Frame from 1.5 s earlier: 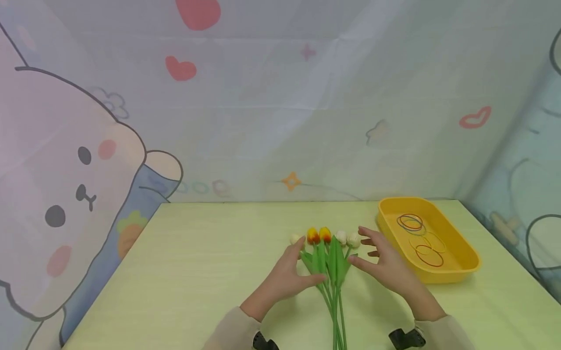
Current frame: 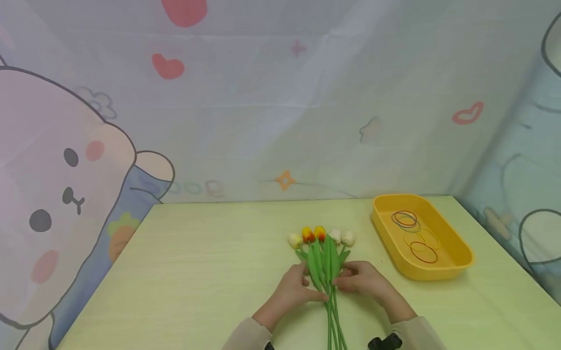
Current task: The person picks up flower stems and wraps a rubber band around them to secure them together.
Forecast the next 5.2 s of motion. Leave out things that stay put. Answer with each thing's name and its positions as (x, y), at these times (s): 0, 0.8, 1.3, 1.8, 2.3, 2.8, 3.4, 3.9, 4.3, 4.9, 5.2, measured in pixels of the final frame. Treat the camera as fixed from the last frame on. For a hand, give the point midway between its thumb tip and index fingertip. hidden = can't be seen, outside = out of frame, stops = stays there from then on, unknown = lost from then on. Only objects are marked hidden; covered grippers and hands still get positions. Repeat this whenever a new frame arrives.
bunch of artificial tulips: (326, 276) (326, 274) (326, 272) (324, 264) (324, 260) (327, 255) (340, 245) (337, 245) (333, 242) (327, 240) (324, 242)
left hand: (319, 276) (320, 276) (317, 270) (319, 263) (318, 256) (318, 252) (339, 270) (336, 270) (331, 263) (328, 267) (326, 265)
right hand: (332, 268) (325, 272) (322, 271) (318, 265) (315, 262) (317, 258) (327, 248) (328, 246) (323, 246) (314, 256) (313, 257)

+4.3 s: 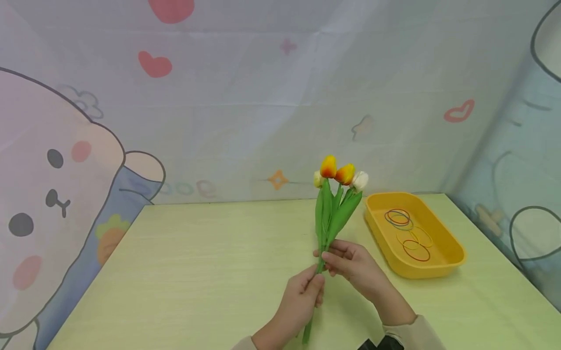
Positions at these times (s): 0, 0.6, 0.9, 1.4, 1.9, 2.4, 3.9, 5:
bunch of artificial tulips: (325, 242) (319, 240) (317, 242) (320, 240) (306, 248) (301, 251) (285, 232) (276, 230)
left hand: (324, 264) (321, 268) (319, 266) (305, 248) (312, 255) (310, 262) (297, 241) (290, 237)
right hand: (316, 246) (307, 257) (306, 257) (308, 258) (299, 268) (296, 269) (291, 281) (361, 215)

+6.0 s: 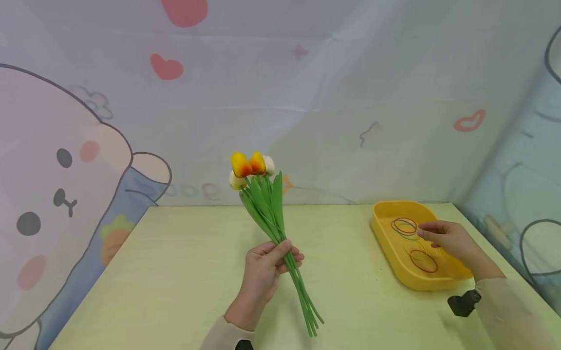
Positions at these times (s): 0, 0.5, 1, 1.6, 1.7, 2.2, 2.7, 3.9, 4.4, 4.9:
bunch of artificial tulips: (277, 234) (279, 238) (282, 240) (281, 241) (281, 241) (282, 241) (271, 234) (245, 224) (240, 223) (240, 225)
yellow rubber band: (415, 248) (415, 248) (415, 248) (413, 252) (413, 251) (413, 252) (411, 240) (344, 265) (316, 295) (297, 314)
left hand: (290, 239) (290, 241) (294, 244) (293, 245) (293, 245) (294, 245) (285, 238) (261, 225) (256, 224) (256, 225)
right hand: (407, 226) (402, 239) (400, 246) (399, 252) (399, 252) (400, 249) (405, 226) (354, 254) (332, 287) (313, 305)

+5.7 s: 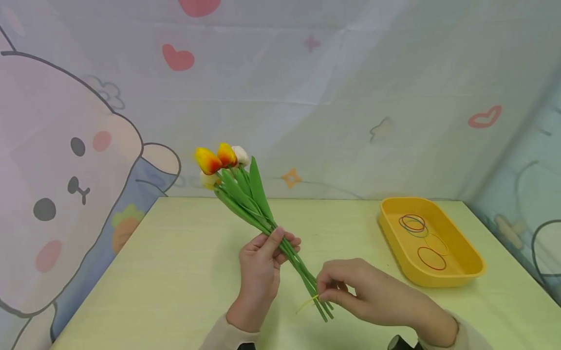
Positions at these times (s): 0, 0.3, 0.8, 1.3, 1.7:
bunch of artificial tulips: (266, 225) (280, 231) (302, 243) (315, 249) (298, 234)
yellow rubber band: (308, 303) (308, 293) (318, 279) (334, 271) (330, 266)
left hand: (283, 228) (293, 233) (316, 248) (325, 258) (310, 254)
right hand: (317, 291) (319, 284) (324, 268) (337, 250) (352, 251)

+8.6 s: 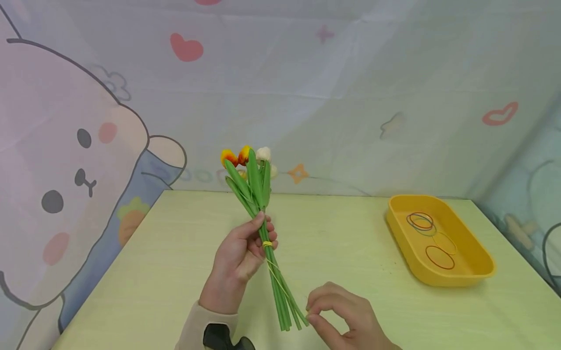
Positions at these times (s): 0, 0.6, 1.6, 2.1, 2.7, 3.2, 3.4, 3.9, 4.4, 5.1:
bunch of artificial tulips: (261, 223) (280, 233) (295, 245) (292, 252) (285, 264) (280, 270) (279, 270) (279, 272) (283, 276) (288, 278)
yellow rubber band: (273, 261) (291, 272) (298, 281) (296, 288) (288, 297) (283, 303) (282, 302) (280, 305) (284, 307) (288, 308)
left hand: (264, 215) (285, 226) (304, 245) (300, 254) (292, 263) (287, 269) (286, 270) (285, 273) (290, 277) (294, 280)
right hand: (305, 308) (301, 288) (304, 293) (304, 302) (336, 286) (383, 261) (401, 256) (419, 257) (418, 261) (415, 265)

